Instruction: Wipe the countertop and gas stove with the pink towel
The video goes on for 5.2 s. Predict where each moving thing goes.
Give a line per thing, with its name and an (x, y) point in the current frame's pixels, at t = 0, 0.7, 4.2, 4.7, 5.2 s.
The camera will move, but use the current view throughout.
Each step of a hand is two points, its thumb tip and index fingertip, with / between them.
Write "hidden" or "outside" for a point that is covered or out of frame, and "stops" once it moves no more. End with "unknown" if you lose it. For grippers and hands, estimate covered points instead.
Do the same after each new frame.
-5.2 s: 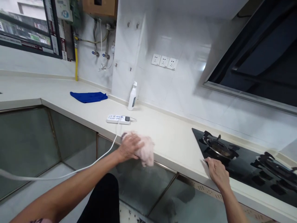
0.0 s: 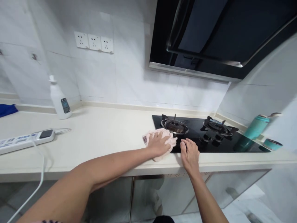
pink towel: (160, 143) (142, 165) (171, 174) (200, 176) (216, 177)
left hand: (170, 145)/(169, 137) (127, 160)/(129, 149) unknown
right hand: (183, 143)/(180, 141) (140, 163)/(143, 156) (176, 173)/(177, 173) (205, 170)/(203, 170) (220, 172)/(225, 172)

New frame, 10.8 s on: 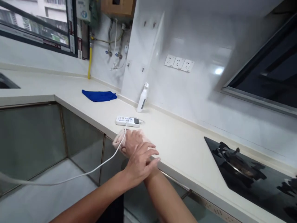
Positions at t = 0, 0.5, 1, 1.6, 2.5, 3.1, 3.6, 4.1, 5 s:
pink towel: (128, 140) (163, 160) (199, 185) (184, 148) (231, 174) outside outside (214, 194) (262, 206)
left hand: (158, 159)/(159, 157) (158, 147)/(159, 146) (155, 143)/(155, 146) (166, 153)/(165, 151) (178, 155)/(177, 152) (177, 156)/(174, 150) (178, 154)/(175, 150) (178, 155)/(175, 149) (181, 157)/(177, 152)
right hand: (124, 149)/(128, 134) (155, 167)/(155, 146) (191, 182)/(191, 162) (180, 140)/(178, 138) (226, 168)/(226, 164) unknown

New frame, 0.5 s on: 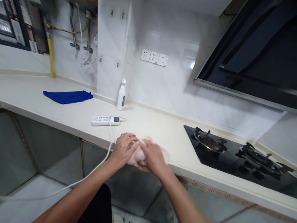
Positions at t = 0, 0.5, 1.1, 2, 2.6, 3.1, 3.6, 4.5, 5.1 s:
pink towel: (146, 154) (179, 168) (165, 139) (204, 153) (247, 173) (296, 196) (192, 172) (225, 172) (233, 168)
left hand: (138, 142)/(139, 142) (136, 139)/(137, 142) (148, 147)/(148, 145) (160, 147)/(159, 144) (159, 147)/(157, 143) (160, 146)/(158, 143) (160, 147)/(158, 142) (163, 148)/(160, 144) (162, 146)/(161, 145)
right hand: (139, 162)/(137, 143) (172, 168)/(172, 150) (162, 132)/(160, 131) (200, 149)/(200, 146) unknown

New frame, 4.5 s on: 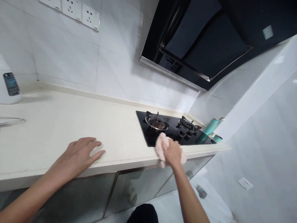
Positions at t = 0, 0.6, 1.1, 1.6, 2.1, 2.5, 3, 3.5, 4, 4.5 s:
pink towel: (167, 149) (170, 147) (161, 141) (110, 166) (146, 158) (114, 134) (13, 167) (97, 166) (145, 160) (173, 156)
left hand: (101, 151)/(100, 146) (99, 150)/(100, 147) (100, 149)/(101, 145) (90, 152)/(93, 145) outside/(12, 172) outside outside outside outside/(4, 165) outside
right hand: (163, 143)/(167, 143) (175, 136)/(173, 138) (153, 136)/(156, 133) (102, 166)/(102, 157) (133, 154)/(136, 146) (99, 132)/(104, 128) outside (89, 181)/(76, 171) unknown

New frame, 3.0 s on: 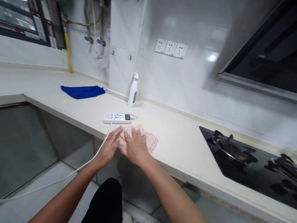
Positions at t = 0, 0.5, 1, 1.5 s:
pink towel: (139, 140) (174, 162) (217, 183) (264, 206)
left hand: (119, 140)/(122, 129) (133, 137)/(134, 136) (132, 140)/(134, 137) (118, 130)/(118, 126)
right hand: (119, 147)/(124, 132) (167, 171)/(163, 159) unknown

